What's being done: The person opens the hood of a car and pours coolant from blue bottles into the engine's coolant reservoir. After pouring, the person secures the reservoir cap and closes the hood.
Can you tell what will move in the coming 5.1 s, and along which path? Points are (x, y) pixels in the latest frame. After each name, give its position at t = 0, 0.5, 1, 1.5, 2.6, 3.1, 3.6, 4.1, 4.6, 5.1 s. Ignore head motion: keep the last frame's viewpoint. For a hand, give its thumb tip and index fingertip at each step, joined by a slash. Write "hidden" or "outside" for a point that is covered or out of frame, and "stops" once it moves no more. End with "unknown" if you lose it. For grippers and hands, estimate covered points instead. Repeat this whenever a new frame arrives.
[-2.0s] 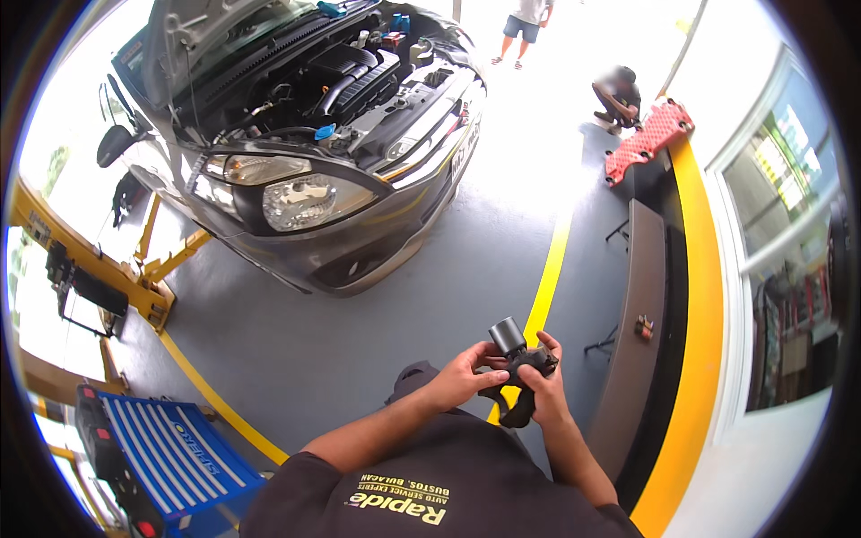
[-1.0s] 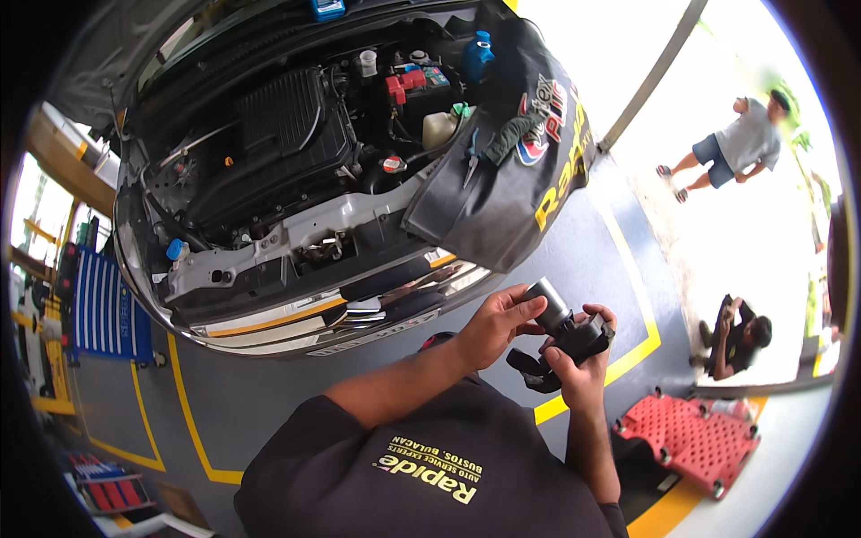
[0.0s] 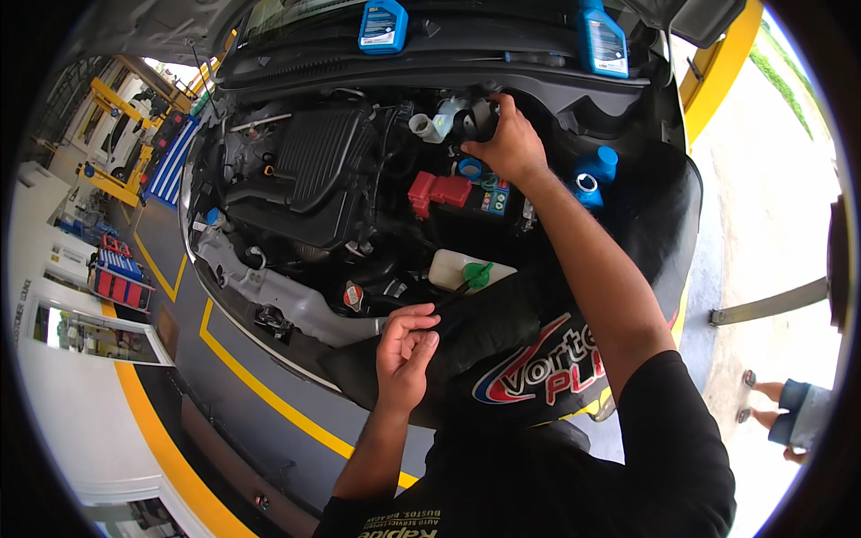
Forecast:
black headlamp flashlight with strap: (476, 121) (466, 121) (481, 126) (469, 136) (361, 199) (368, 136) (375, 147) (386, 145) (398, 142) (406, 154)
uncapped blue fluid bottle: (585, 192) (585, 192) (585, 192) (585, 192) (585, 192) (585, 192) (583, 214) (565, 182) (495, 121) (529, 128)
left hand: (435, 335)/(431, 320) (447, 316)/(444, 301) (428, 299)/(420, 286) (425, 297)/(418, 293) (345, 207)/(349, 186) (375, 145)/(360, 126) (382, 154)/(370, 134) (392, 155)/(376, 135) (402, 156)/(384, 136) (406, 171)/(393, 150)
right hand: (469, 149)/(495, 99) (470, 140)/(479, 93) (477, 144)/(478, 92) (472, 155)/(462, 102) (446, 282)/(439, 202) (608, 218)/(611, 178) (598, 225)/(599, 191) (559, 189)/(564, 151) (482, 128)/(484, 90) (511, 122)/(521, 95)

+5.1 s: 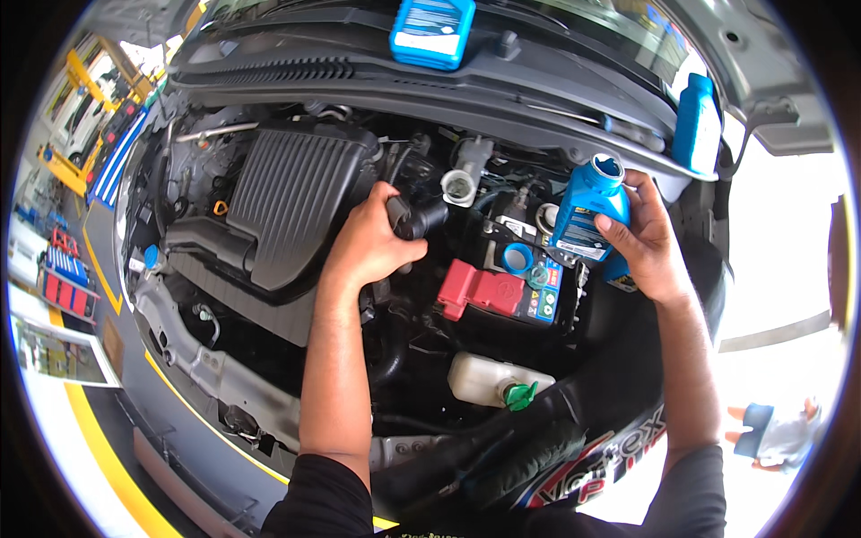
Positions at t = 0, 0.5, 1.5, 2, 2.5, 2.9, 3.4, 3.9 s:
black headlamp flashlight with strap: (417, 217) (387, 151) (410, 132) (407, 131) (406, 132) (406, 131) (419, 141) (442, 136)
uncapped blue fluid bottle: (591, 211) (656, 245) (669, 245) (678, 247) (642, 249) (655, 236) (606, 226) (516, 195)
left hand: (418, 243)/(398, 206) (391, 170)/(372, 133) (425, 142)/(393, 106) (417, 141)/(394, 100) (406, 144)/(392, 103) (406, 143)/(392, 102) (433, 153)/(416, 111) (454, 155)/(417, 109)
right hand: (596, 219)/(605, 177) (636, 263)/(649, 210) (668, 259)/(666, 221) (670, 251)/(675, 206) (636, 269)/(645, 217) (646, 254)/(655, 207) (592, 248)/(608, 192) (526, 223)/(524, 168)

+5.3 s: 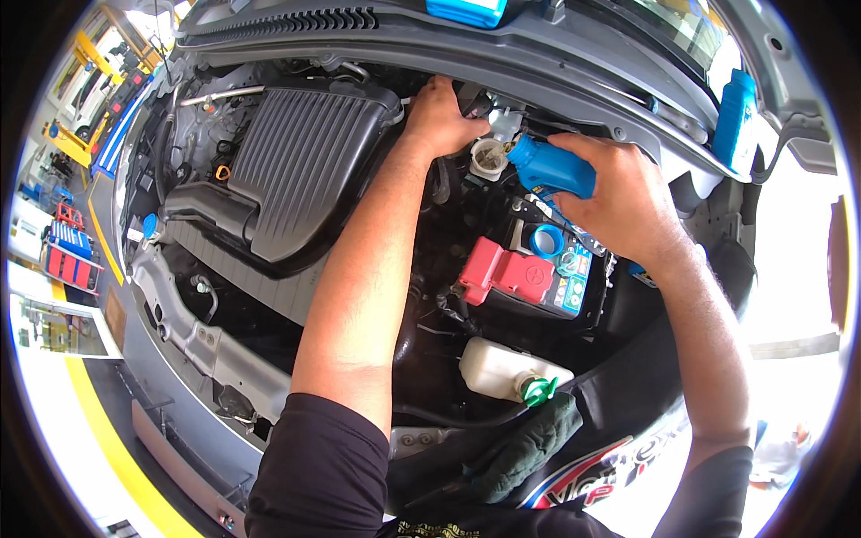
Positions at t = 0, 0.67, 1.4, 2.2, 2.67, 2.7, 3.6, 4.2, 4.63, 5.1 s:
black headlamp flashlight with strap: (472, 104) (473, 107) (473, 103) (474, 102) (474, 102) (474, 102) (465, 107) (449, 104) stops
uncapped blue fluid bottle: (553, 169) (549, 171) (547, 169) (547, 170) (547, 170) (547, 171) (652, 206) (667, 192) (674, 185) (666, 185)
left hand: (483, 124)/(448, 77) (481, 127)/(445, 77) (483, 125)/(447, 75) (484, 126)/(447, 77) (483, 126)/(448, 75) (483, 125)/(448, 75) (478, 127)/(448, 75) (460, 121)/(436, 82) unknown

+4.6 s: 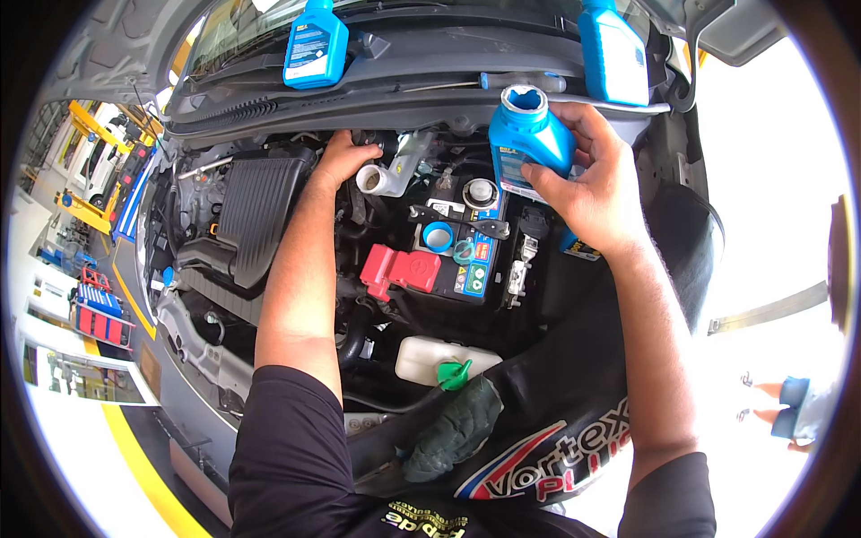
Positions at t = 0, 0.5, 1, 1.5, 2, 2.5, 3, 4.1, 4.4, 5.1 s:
uncapped blue fluid bottle: (530, 145) (528, 149) (530, 148) (527, 149) (524, 147) (523, 147) (522, 147) (519, 151) (524, 166) (442, 170)
right hand: (531, 167)/(543, 115) (532, 172)/(541, 118) (533, 168)/(546, 116) (530, 173)/(540, 120) (529, 171)/(536, 120) (529, 171)/(535, 121) (530, 173)/(534, 122) (527, 176)/(531, 126) (529, 188)/(534, 139) (457, 192)/(436, 138)

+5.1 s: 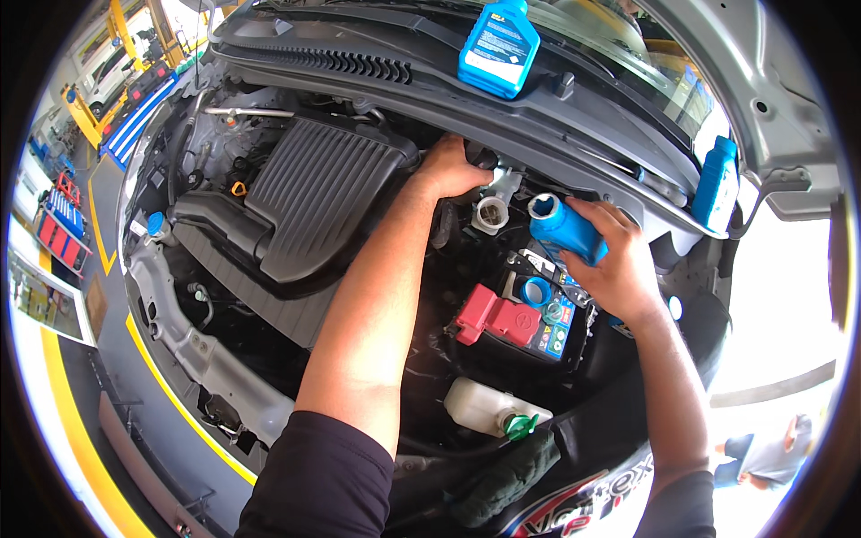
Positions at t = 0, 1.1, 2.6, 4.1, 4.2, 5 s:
uncapped blue fluid bottle: (566, 233) (544, 223) (540, 222) (537, 225) (537, 225) (547, 219)
right hand: (572, 257)/(573, 201) (566, 251)/(549, 199) (565, 250)/(546, 194) (561, 251)/(542, 196) (561, 251)/(542, 197) (548, 247)/(567, 197)

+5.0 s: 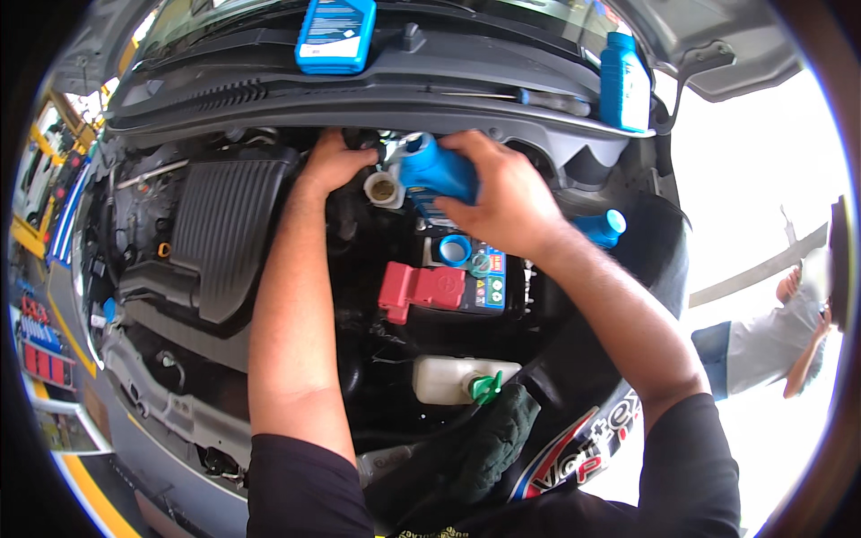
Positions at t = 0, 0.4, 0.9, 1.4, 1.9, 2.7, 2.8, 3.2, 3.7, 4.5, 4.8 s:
black headlamp flashlight with strap: (362, 140) (355, 145) (342, 148) stops
uncapped blue fluid bottle: (437, 176) (529, 159) (561, 129) (581, 116) (558, 124) (560, 120) (561, 123) (554, 123) (553, 120) (545, 119) (541, 120)
left hand: (370, 153)/(353, 121) (367, 159)/(349, 132) (354, 162)/(335, 139) (345, 159)/(330, 133) (340, 157)/(326, 125) (342, 154)/(331, 133) (340, 156)/(331, 133) (342, 158)/(332, 131) (336, 160)/(331, 137) (333, 164)/(328, 136) (329, 160)/(322, 132)
right hand: (448, 203)/(452, 147) (532, 183)/(546, 122) (556, 153)/(579, 97) (577, 131)/(591, 84) (553, 153)/(571, 98) (566, 150)/(572, 106) (569, 147)/(574, 105) (562, 154)/(567, 111) (561, 155)/(567, 110) (553, 155)/(562, 112) (549, 156)/(559, 112)

